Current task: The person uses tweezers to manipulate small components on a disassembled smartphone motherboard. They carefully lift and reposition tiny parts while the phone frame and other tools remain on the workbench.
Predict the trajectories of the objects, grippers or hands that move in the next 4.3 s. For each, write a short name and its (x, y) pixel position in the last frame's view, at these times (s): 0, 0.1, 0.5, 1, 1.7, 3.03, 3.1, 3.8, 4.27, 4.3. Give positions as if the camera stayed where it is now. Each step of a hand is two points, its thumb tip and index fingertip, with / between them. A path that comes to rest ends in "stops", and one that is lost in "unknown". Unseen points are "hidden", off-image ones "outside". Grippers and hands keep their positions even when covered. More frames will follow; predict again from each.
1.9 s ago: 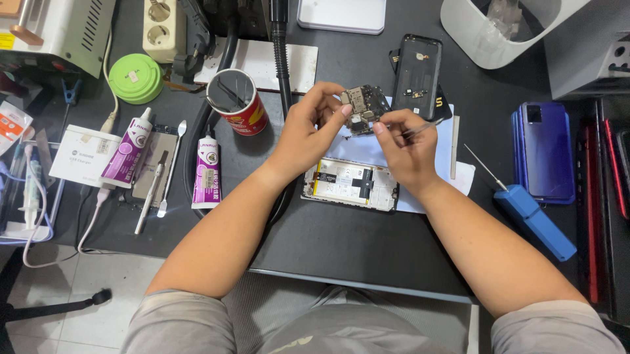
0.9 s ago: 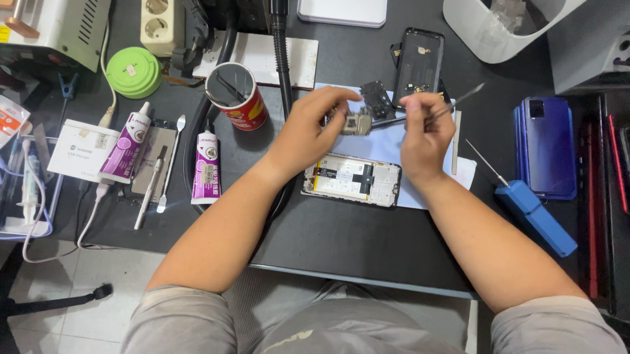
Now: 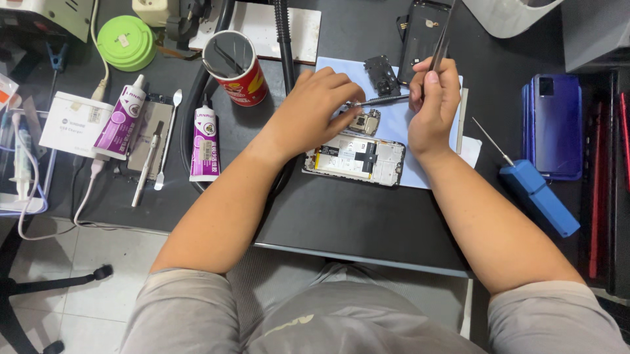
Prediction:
metal tweezers: (443, 41) (445, 41) (450, 38) (422, 52) (398, 58) (383, 88) (375, 94) (376, 93) (387, 80) (387, 80)
phone motherboard: (361, 121) (361, 121) (357, 119) (357, 119) (357, 120) (348, 69) (345, 69) (331, 56) (342, 82) (342, 84)
left hand: (358, 113)/(358, 103) (355, 111)/(356, 98) (343, 98)/(354, 79) (334, 95)/(343, 79) (354, 136)/(347, 102) (339, 65)/(334, 49) (335, 63)/(331, 47) (314, 43)/(314, 33) (332, 66)/(333, 58) (333, 68)/(334, 60)
right hand: (433, 69)/(416, 68) (435, 66)/(421, 66) (437, 61)/(424, 61) (393, 74)/(414, 76) (389, 91)/(406, 86) (372, 108)/(387, 98) (368, 115)/(384, 101) (374, 116)/(386, 101) (380, 109)/(392, 98) (380, 109)/(392, 97)

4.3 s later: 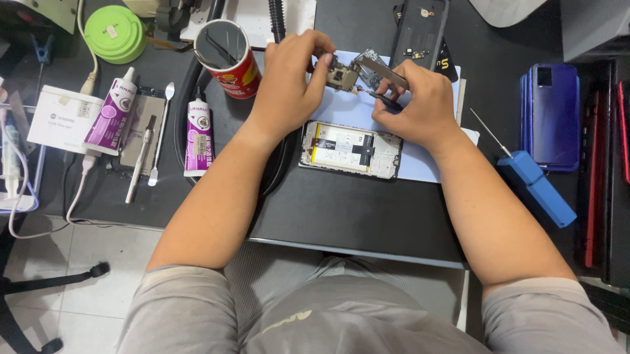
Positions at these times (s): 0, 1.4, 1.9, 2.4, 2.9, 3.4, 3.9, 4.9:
metal tweezers: (384, 72) (369, 91) (371, 88) (375, 86) (376, 89) (380, 89) (389, 91) (391, 94)
phone motherboard: (339, 76) (346, 98) (349, 99) (350, 101) stops
left hand: (329, 60)/(331, 51) (334, 86)/(337, 77) (337, 88)/(336, 79) (341, 88)/(342, 75) (340, 90)/(339, 83) (338, 91)/(344, 78) (358, 94)/(352, 79) (360, 96)/(357, 87)
right hand: (378, 101)/(390, 89) (374, 107)/(382, 97) (375, 101)/(386, 92) (377, 99)/(387, 89) (374, 100)/(385, 92) (377, 98)/(389, 90) (375, 97)/(397, 95) (375, 102)/(398, 99)

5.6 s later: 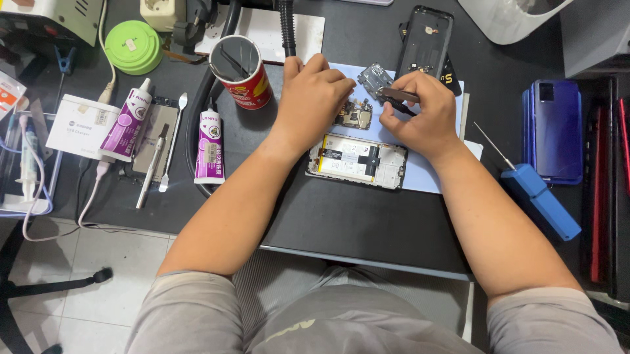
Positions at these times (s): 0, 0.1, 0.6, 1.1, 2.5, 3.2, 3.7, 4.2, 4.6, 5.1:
metal tweezers: (401, 95) (401, 95) (398, 96) (398, 103) (415, 100) (409, 105) (399, 117) (375, 135) (408, 99) (402, 98)
black screwdriver with red cap: (400, 106) (400, 106) (400, 106) (400, 106) (388, 86) (385, 87) (381, 89) (383, 99) (399, 122) (393, 121)
left hand: (352, 91)/(353, 85) (348, 97)/(354, 86) (346, 96)/(353, 84) (366, 105)/(364, 90) (355, 78)/(351, 76) (354, 79)/(349, 76) (358, 93)/(359, 82) (364, 104)/(362, 93) (361, 130)/(348, 105) (350, 185)/(366, 143)
right hand: (386, 104)/(403, 100) (384, 105)/(403, 101) (384, 106)/(399, 98) (382, 107)/(406, 108) (392, 91)/(418, 101) (390, 94)/(415, 104) (387, 94)/(410, 106) (378, 107)/(394, 114) (403, 134)/(402, 119) (398, 133)/(405, 117)

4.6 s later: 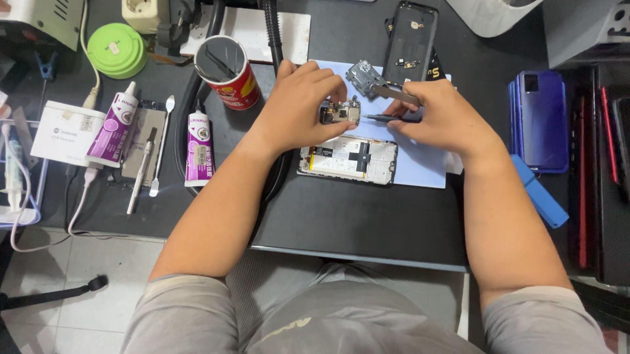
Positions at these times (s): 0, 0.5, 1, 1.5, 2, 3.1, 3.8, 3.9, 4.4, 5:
metal tweezers: (398, 94) (392, 94) (441, 61) (464, 53) (412, 47) (412, 146) (402, 152) (404, 149) (401, 148) (393, 140)
phone frame with battery: (348, 158) (349, 159) (351, 119) (320, 67) (358, 143) (354, 153) stops
small charging circuit board: (408, 64) (408, 64) (408, 64) (408, 64) (408, 64) (375, 87) (374, 90) (373, 90) (371, 92) (366, 92)
left hand: (351, 127)/(338, 102) (343, 182)/(357, 140) (352, 145)/(364, 102) (308, 59)/(346, 53) (354, 169)/(368, 120) (368, 117)/(358, 86) (361, 103)/(358, 92) (362, 100)/(359, 92) (358, 102)/(358, 92) (358, 104)/(354, 97)
right hand: (393, 130)/(393, 114) (388, 128)/(395, 112) (411, 67)/(431, 84) (436, 50)/(445, 74) (411, 72)/(423, 58) (383, 92)/(414, 116) (376, 98)/(409, 120) (378, 97)/(411, 119) (375, 99)/(408, 119) (370, 102)/(404, 115)

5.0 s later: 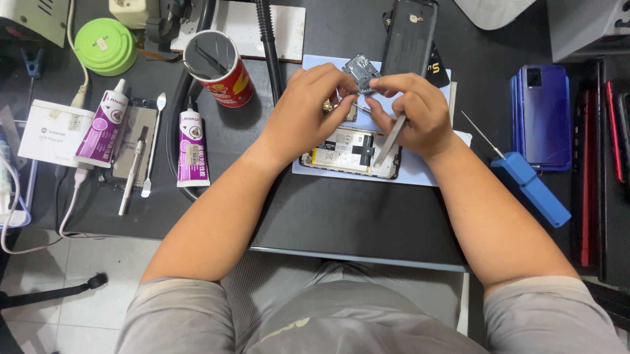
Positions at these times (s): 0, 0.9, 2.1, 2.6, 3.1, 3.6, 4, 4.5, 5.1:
left hand: (355, 101)/(351, 94) (352, 95)/(349, 84) (350, 94)/(348, 82) (350, 94)/(347, 87) (347, 93)/(343, 90) (347, 91)/(342, 88) (346, 91)/(343, 88) (351, 98)/(347, 91) (352, 105)/(351, 87)

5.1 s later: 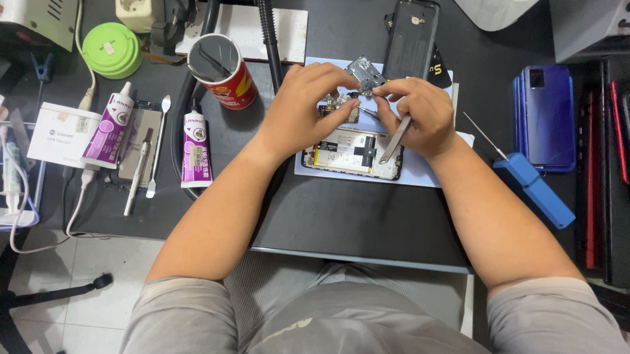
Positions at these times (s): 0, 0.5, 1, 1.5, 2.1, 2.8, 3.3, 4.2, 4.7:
metal tweezers: (396, 138) (397, 139) (402, 143) (395, 140) (391, 141) (406, 82) (383, 85) (391, 100) (377, 99)
small charging circuit board: (364, 94) (366, 94) (364, 98) (366, 94) (362, 91) (343, 80) (350, 68) (369, 88) (367, 87)
left hand: (354, 106)/(353, 89) (355, 105)/(353, 94) (354, 107)/(351, 96) (356, 102)/(356, 95) (339, 82)/(336, 74) (345, 87)/(343, 73) (336, 69)/(341, 64) (351, 89)/(361, 78) (352, 91)/(354, 77)
right hand: (375, 96)/(403, 111) (375, 97)/(406, 114) (375, 99)/(405, 116) (374, 98)/(402, 112) (378, 96)/(406, 112) (408, 82)/(409, 76) (380, 88)/(381, 78) (372, 94)/(385, 74) (380, 89)/(384, 83)

